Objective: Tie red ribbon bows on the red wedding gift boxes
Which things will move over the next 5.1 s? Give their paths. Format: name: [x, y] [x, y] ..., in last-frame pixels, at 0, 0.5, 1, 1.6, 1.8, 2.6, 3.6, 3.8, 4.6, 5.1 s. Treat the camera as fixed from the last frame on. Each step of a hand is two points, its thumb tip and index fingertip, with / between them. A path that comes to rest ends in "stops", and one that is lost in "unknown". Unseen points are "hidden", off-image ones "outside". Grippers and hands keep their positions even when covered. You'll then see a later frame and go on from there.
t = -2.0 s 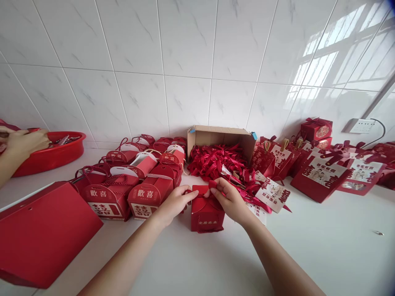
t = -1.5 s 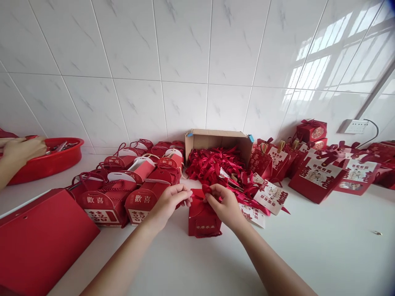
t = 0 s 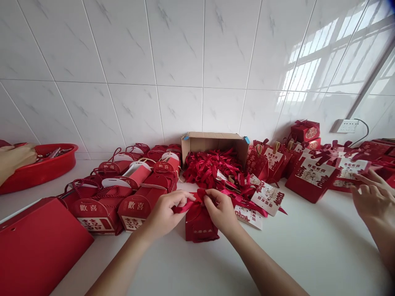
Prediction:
red hexagonal gift box: [201, 220] [203, 223] [201, 220] [201, 221] [200, 222] [201, 225] [200, 223] [200, 224] [193, 229] [195, 233]
red satin ribbon: [196, 201] [199, 194] [202, 190] [202, 195] [202, 195] [200, 197] [199, 198] [198, 199] [197, 203] [199, 213]
left hand: [187, 206]/[176, 210] [202, 190]/[202, 190] [198, 178]/[195, 174] [200, 199]/[203, 191] [200, 197]/[197, 199] [200, 200]/[197, 199] [197, 200]/[198, 197] [198, 201]/[198, 198] [194, 207]/[197, 203] [195, 210]/[198, 209]
right hand: [205, 196]/[199, 199] [204, 198]/[199, 197] [203, 195]/[208, 208] [205, 198]/[203, 194] [206, 196]/[204, 193] [205, 199]/[202, 193] [202, 199]/[201, 203] [202, 198]/[201, 204] [196, 202]/[193, 207] [204, 216]/[198, 215]

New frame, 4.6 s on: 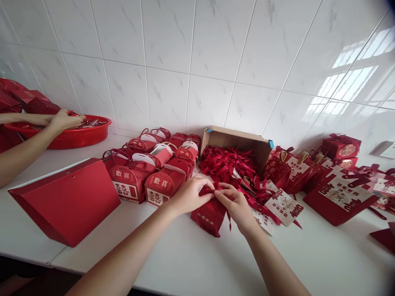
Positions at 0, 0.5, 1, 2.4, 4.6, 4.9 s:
red satin ribbon: [215, 192] [217, 201] [216, 197] [215, 201] [216, 199] [216, 198]
left hand: [213, 194]/[215, 192] [213, 198]/[215, 198] [213, 192]/[215, 191] [208, 198]/[208, 200] [209, 197]/[213, 200] [206, 195]/[204, 198]
right hand: [215, 190]/[211, 195] [222, 205]/[215, 203] [220, 210]/[216, 193] [233, 203]/[228, 189] [233, 205]/[211, 213] [231, 203]/[211, 212]

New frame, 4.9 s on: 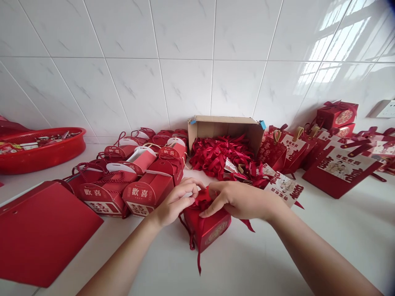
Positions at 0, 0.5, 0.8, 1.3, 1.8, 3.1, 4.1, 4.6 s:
red satin ribbon: [204, 201] [205, 204] [204, 204] [203, 206] [202, 205] [201, 203] [211, 205] [212, 203]
left hand: [193, 200]/[191, 204] [198, 202]/[192, 202] [194, 201]/[197, 204] [195, 207]/[198, 208] [190, 199]/[192, 207] [192, 194]/[200, 189] [209, 197]/[208, 201] [208, 200]/[206, 204]
right hand: [222, 203]/[200, 219] [220, 206]/[202, 223] [221, 205]/[201, 224] [223, 206]/[200, 223] [222, 205]/[201, 224] [223, 206]/[201, 221] [219, 192]/[212, 199] [228, 184]/[222, 191]

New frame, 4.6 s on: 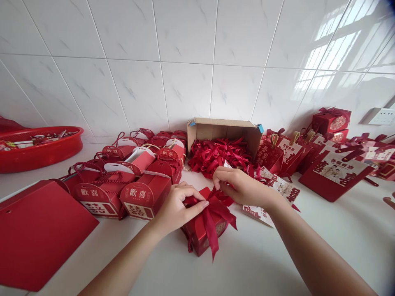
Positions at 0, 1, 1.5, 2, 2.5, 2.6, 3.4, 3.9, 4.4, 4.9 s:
red hexagonal gift box: [206, 226] [206, 226] [204, 226] [204, 226] [204, 226] [204, 225] [203, 225] [202, 223] [201, 222] [200, 219]
red satin ribbon: [210, 205] [211, 204] [210, 208] [211, 207] [209, 205] [209, 204] [208, 206] [206, 203] [206, 203] [202, 200]
left hand: [206, 202]/[204, 206] [208, 202]/[206, 203] [209, 209]/[205, 206] [209, 208]/[204, 207] [207, 202]/[204, 208] [207, 202]/[203, 208] [212, 214]/[202, 206] [207, 196]/[202, 204] [209, 201]/[199, 209] [198, 186]/[198, 191]
right hand: [227, 186]/[220, 193] [220, 198]/[210, 193] [215, 186]/[215, 196] [209, 183]/[226, 202] [204, 189]/[206, 194] [203, 188]/[208, 192] [206, 185]/[212, 189] [208, 187]/[213, 189] [209, 183]/[214, 186] [214, 179]/[215, 178]

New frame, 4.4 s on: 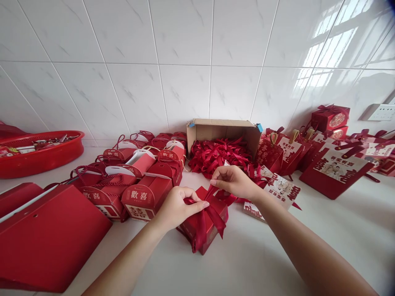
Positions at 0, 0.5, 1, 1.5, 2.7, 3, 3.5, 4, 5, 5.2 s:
red hexagonal gift box: [202, 222] [201, 219] [200, 220] [197, 226] [200, 222] [200, 222] [203, 216] [203, 217] [202, 212] [201, 211]
red satin ribbon: [207, 203] [202, 201] [198, 203] [195, 208] [200, 206] [201, 205] [204, 200] [205, 200] [208, 198] [209, 198]
left hand: [209, 201]/[200, 210] [198, 186]/[198, 191] [188, 184]/[196, 187] [194, 185]/[195, 185] [184, 176]/[192, 183] [180, 177]/[191, 189] [181, 178]/[194, 188] [181, 179]/[189, 203] [204, 199]/[203, 201] [204, 199]/[204, 203]
right hand: [209, 183]/[215, 186] [214, 179]/[215, 179] [198, 205]/[198, 204] [198, 210]/[203, 212] [217, 178]/[221, 189] [213, 192]/[218, 194] [212, 174]/[223, 182] [227, 177]/[238, 185] [204, 228]/[204, 235] [202, 232]/[201, 239]

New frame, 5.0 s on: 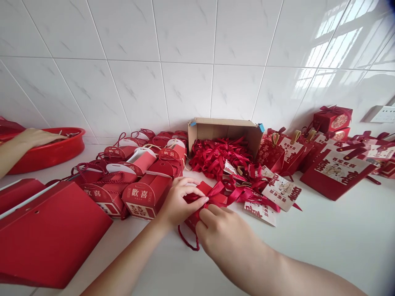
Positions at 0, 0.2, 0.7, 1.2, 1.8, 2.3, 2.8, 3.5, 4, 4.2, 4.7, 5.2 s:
red satin ribbon: [209, 197] [210, 197] [210, 197] [210, 197] [208, 200] [208, 200] [207, 200] [208, 197] [205, 199] [201, 202] [198, 206] [205, 200]
left hand: [205, 198]/[204, 200] [205, 198]/[204, 202] [206, 198]/[206, 201] [206, 197]/[205, 200] [206, 198]/[206, 200] [207, 198]/[205, 200] [205, 194]/[204, 190] [197, 199]/[197, 194] [196, 186]/[195, 190] [196, 187]/[193, 191] [192, 187]/[190, 191] [183, 177]/[186, 180]
right hand: [205, 227]/[205, 234] [202, 231]/[202, 238] [202, 236]/[199, 244] [205, 240]/[203, 254] [224, 217]/[222, 220] [228, 213]/[233, 224] unknown

